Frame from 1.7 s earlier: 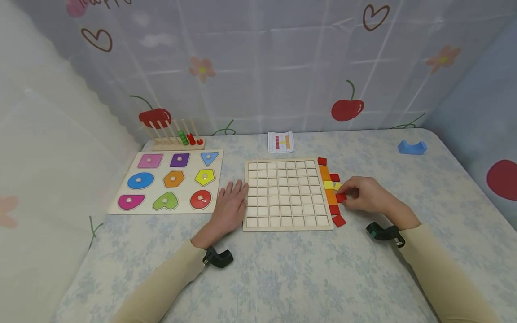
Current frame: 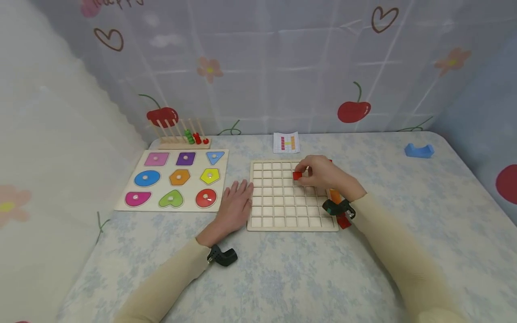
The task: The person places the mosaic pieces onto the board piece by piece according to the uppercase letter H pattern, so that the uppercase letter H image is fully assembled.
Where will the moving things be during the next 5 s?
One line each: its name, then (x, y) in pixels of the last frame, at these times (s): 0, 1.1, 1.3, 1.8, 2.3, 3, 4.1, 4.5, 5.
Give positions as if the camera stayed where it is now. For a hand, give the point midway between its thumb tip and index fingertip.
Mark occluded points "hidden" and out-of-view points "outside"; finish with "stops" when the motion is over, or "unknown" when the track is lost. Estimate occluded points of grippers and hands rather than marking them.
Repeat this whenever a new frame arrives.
red square tile: (297, 176) (277, 172) stops
right hand: (299, 178) (280, 175) (279, 175) (278, 174) (278, 175) (295, 164) (321, 161) stops

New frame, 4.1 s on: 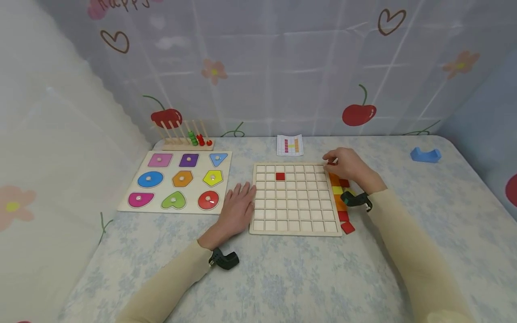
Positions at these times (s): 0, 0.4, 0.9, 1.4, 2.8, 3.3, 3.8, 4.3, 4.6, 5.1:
red square tile: (331, 164) (331, 164) (331, 164) (332, 164) (332, 164) (333, 164) (331, 164) (318, 172) (306, 176) (288, 178)
right hand: (325, 164) (328, 164) (329, 164) (331, 165) (333, 165) (334, 165) (332, 166) (317, 173) (307, 179) (289, 181)

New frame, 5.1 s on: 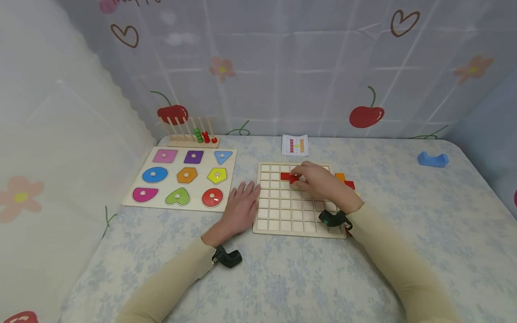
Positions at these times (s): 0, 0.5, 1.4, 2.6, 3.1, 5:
red square tile: (293, 179) (288, 179) (286, 183) stops
right hand: (294, 181) (289, 182) (286, 185) (286, 186) (287, 186) (323, 173)

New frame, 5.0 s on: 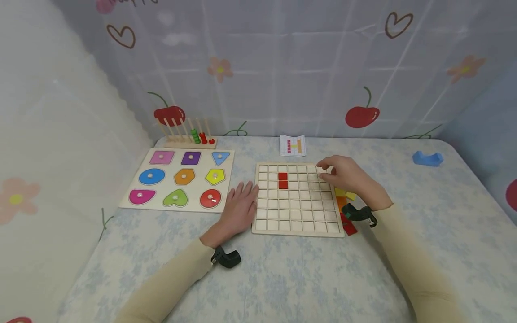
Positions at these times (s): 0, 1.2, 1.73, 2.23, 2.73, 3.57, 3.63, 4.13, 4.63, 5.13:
red square tile: hidden (346, 184) (346, 183) (347, 183) (347, 182) (346, 182) (346, 182) (343, 181) (330, 183) (309, 186)
right hand: (321, 172) (347, 185) (346, 186) (347, 185) (347, 184) (346, 185) (346, 185) (342, 183) (329, 184) (308, 189)

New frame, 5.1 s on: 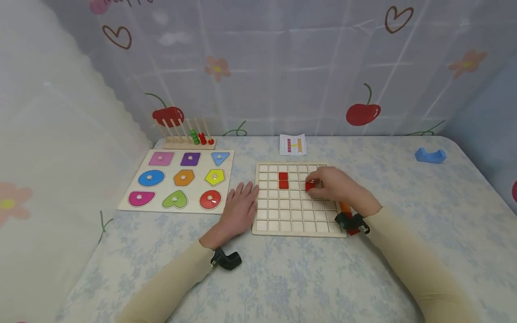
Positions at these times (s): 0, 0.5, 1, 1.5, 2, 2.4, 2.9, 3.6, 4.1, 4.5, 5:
red square tile: (310, 186) (293, 190) (285, 192) stops
right hand: (309, 188) (292, 192) (284, 194) (284, 195) (284, 194) (284, 195) (284, 195) (286, 193) (307, 186) (332, 187) (343, 190)

